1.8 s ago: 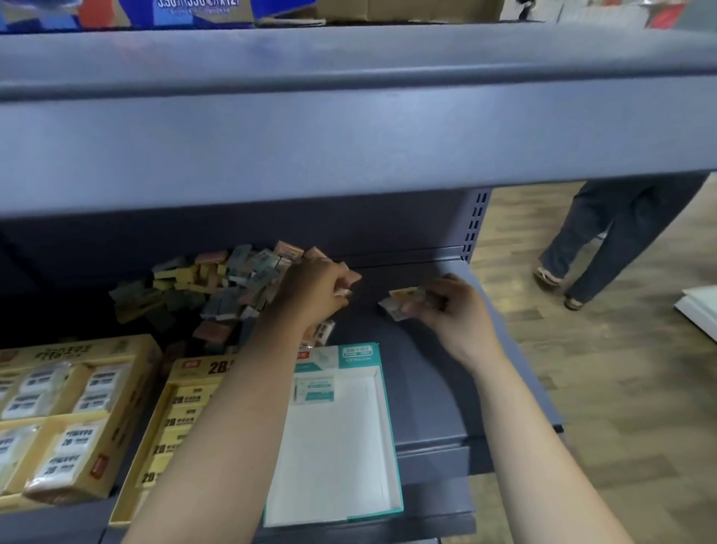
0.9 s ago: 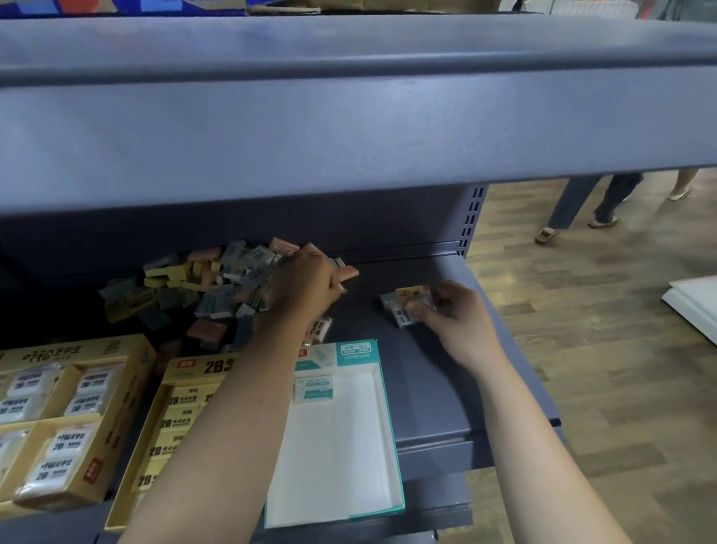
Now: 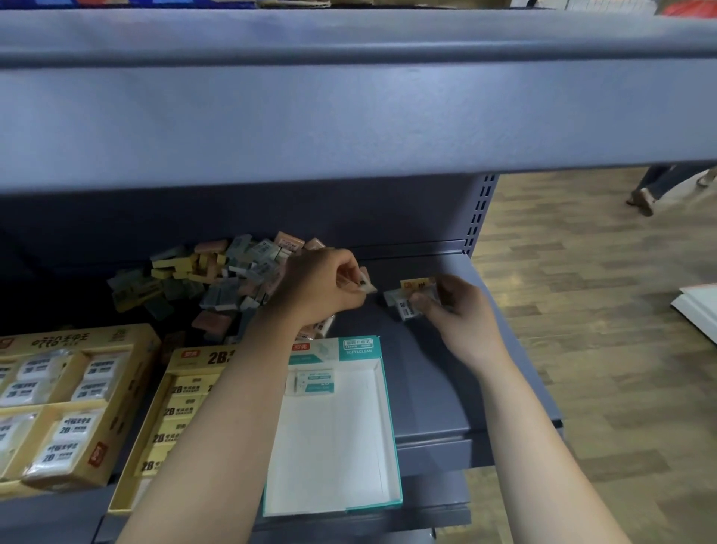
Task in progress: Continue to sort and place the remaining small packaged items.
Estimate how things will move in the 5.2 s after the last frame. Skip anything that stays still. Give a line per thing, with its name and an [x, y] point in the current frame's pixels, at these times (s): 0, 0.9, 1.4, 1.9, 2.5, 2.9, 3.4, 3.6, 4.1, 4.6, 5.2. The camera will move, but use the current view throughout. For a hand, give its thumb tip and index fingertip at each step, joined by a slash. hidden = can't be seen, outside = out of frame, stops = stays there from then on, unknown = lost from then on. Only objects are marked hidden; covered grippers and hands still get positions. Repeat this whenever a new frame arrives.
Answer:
white 2B eraser in clear and yellow wrapper: [411, 298] [404, 312] [395, 315] [357, 320] [245, 340] [96, 371] outside outside outside outside outside
white 2B eraser in clear and yellow wrapper: [358, 282] [342, 294] [324, 298] [287, 312] [116, 344] outside outside outside outside outside outside
left hand: [362, 296]/[356, 284] [351, 284]/[334, 281] [320, 281]/[314, 280] [292, 312]/[289, 295] [116, 331]/[113, 295] outside outside outside outside outside outside
right hand: [410, 295]/[422, 302] [401, 307]/[412, 314] [390, 314]/[400, 298] [354, 329]/[361, 308] [241, 343]/[250, 326] [97, 370]/[100, 358] outside outside outside outside [80, 359]/[59, 359]

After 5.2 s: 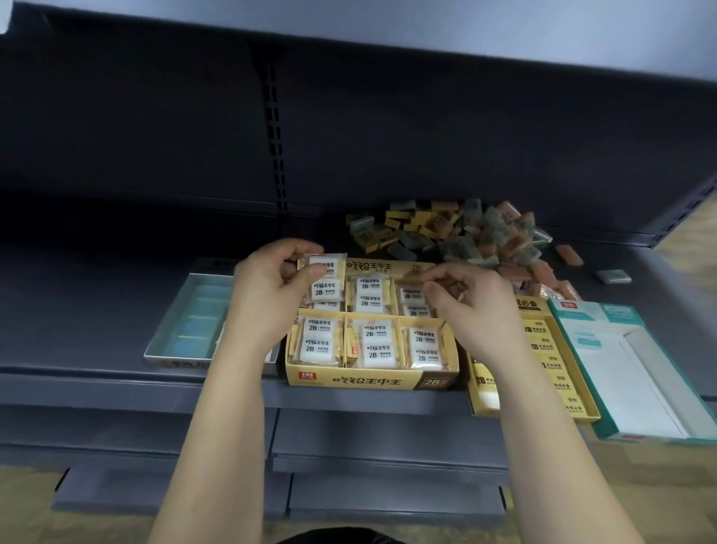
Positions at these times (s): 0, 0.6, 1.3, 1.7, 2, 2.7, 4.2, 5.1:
white 2B eraser in clear and yellow wrapper: [324, 277] [325, 288] stops
plain teal eraser: [613, 276] [613, 276] [613, 276] [613, 276] [613, 276] [613, 276] [625, 282] [633, 284]
left hand: [320, 265]/[324, 250] [339, 295]/[334, 260] [340, 292]/[334, 283] [355, 270]/[360, 265] [431, 270]/[428, 264] [543, 283]/[529, 279] [547, 261]/[538, 253] [544, 265]/[529, 248]
right hand: [430, 283]/[417, 280] [454, 295]/[444, 291] [453, 310]/[444, 307] [475, 308]/[469, 305] [522, 306]/[515, 303] [628, 294]/[619, 290] [631, 282]/[637, 283] [630, 289]/[654, 291]

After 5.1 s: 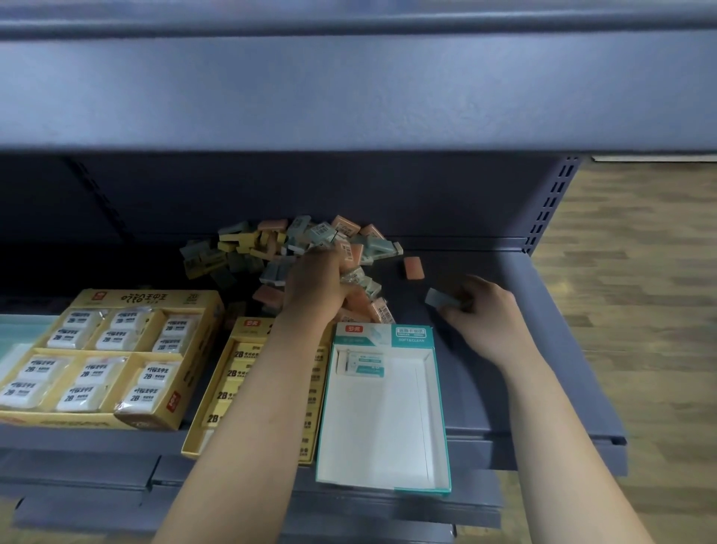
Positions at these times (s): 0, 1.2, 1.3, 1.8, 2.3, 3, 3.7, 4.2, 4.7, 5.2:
plain teal eraser: [441, 299] [318, 304] [285, 307] [146, 319] [21, 320] [14, 348] [4, 354] [22, 347] stops
plain teal eraser: hidden [241, 274] [201, 282] [60, 295] outside outside outside outside outside [3, 369]
left hand: [358, 282]/[346, 264] [244, 273]/[227, 306] [208, 280]/[183, 311] [57, 294]/[70, 285] outside outside outside outside outside outside
right hand: [444, 304]/[458, 307] [313, 326]/[316, 300] [273, 332]/[284, 304] [135, 314]/[144, 287] [15, 322]/[10, 311] [16, 343]/[6, 338] [9, 353]/[2, 347] outside [20, 324]/[12, 326] [28, 325]/[21, 328]

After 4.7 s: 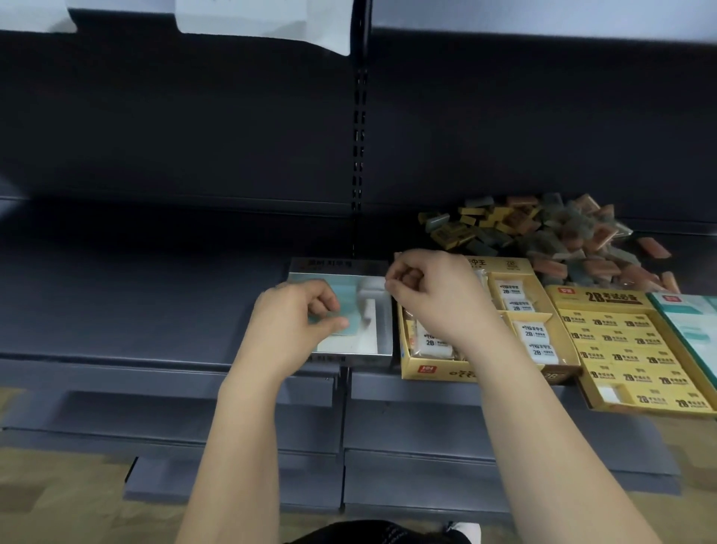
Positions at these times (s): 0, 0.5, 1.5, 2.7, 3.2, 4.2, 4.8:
white eraser with teal label: hidden hidden hidden hidden hidden [625, 235] [707, 262]
left hand: [350, 319]/[339, 314] [345, 319]/[344, 317] [353, 312]/[341, 310] [550, 230]/[544, 230] [564, 241]/[554, 239] [582, 231]/[569, 228] [570, 237]/[544, 232]
right hand: [391, 282]/[386, 284] [406, 282]/[400, 285] [411, 284]/[406, 287] [577, 233]/[573, 252] [558, 244]/[563, 244] [635, 239]/[632, 226] [707, 275]/[714, 256]

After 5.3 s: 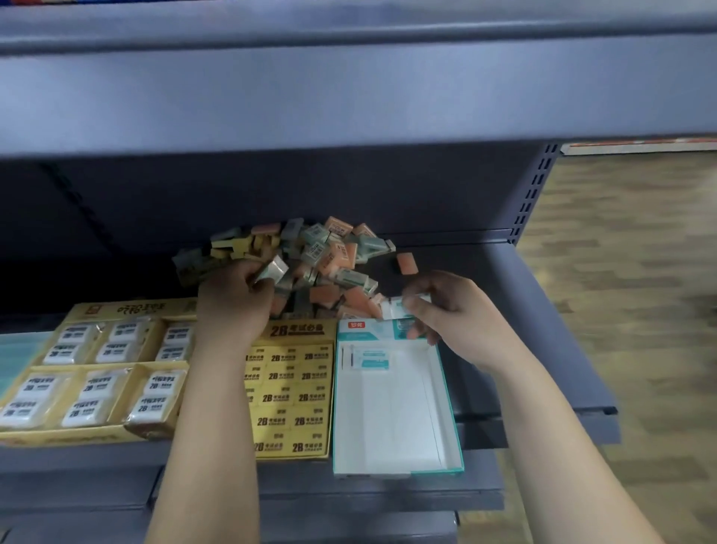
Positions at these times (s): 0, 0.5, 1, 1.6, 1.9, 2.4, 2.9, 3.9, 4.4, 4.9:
white eraser with teal label: [406, 306] [402, 328] [413, 357] stops
white eraser with teal label: [271, 270] [325, 305] [332, 314] [329, 315] [330, 315] [335, 319] [341, 325] [355, 346] [369, 399] [370, 380]
left hand: [264, 275]/[270, 266] [322, 306]/[331, 289] [332, 315]/[338, 302] [328, 315]/[335, 298] [331, 317]/[338, 302] [340, 330]/[335, 296] [334, 319]/[325, 307] [360, 356]/[356, 340] [381, 377]/[385, 363] [389, 393]/[379, 360]
right hand: [409, 299]/[404, 301] [408, 347]/[400, 331] [414, 374]/[411, 356] [404, 371]/[401, 362] [403, 372]/[400, 362] [406, 368]/[418, 345] [408, 338]/[407, 334] [410, 335]/[405, 334] [413, 335]/[407, 333] [414, 329]/[406, 330]

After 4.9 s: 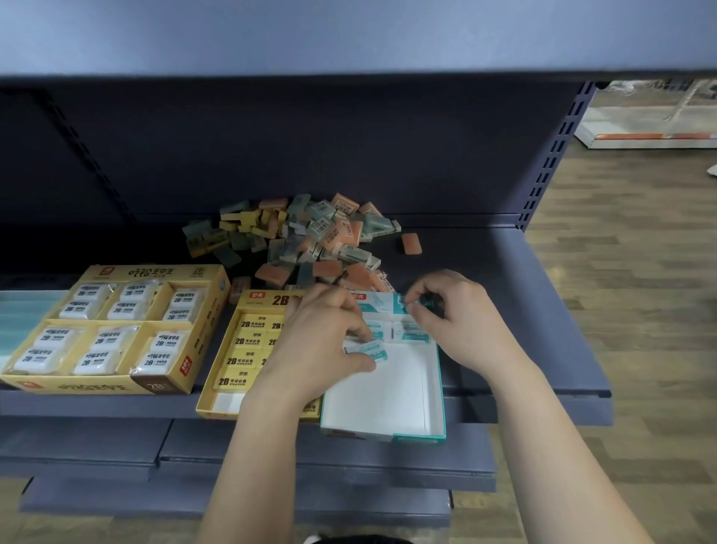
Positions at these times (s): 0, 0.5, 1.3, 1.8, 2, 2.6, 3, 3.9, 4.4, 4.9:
white eraser with teal label: hidden hidden hidden [368, 245] [390, 248] [430, 258] [434, 261] [436, 301] [412, 328] [411, 346]
white eraser with teal label: hidden hidden hidden hidden hidden hidden [374, 260] [376, 262] [357, 290] [351, 298]
left hand: [383, 363]/[377, 332] [360, 350]/[373, 329] [290, 251]/[294, 251] [304, 236]/[303, 239] [340, 240]/[342, 236] [377, 251]/[380, 243] [380, 251]/[381, 246] [381, 255]/[384, 253] [360, 277]/[364, 274] [354, 288]/[360, 285]
right hand: [413, 304]/[405, 305] [417, 303]/[405, 300] [355, 247]/[358, 260] [369, 247]/[365, 240] [387, 246]/[384, 241] [424, 254]/[454, 275] [446, 276]/[444, 260] [434, 325]/[457, 303] [424, 342]/[420, 326] [416, 365]/[417, 346]

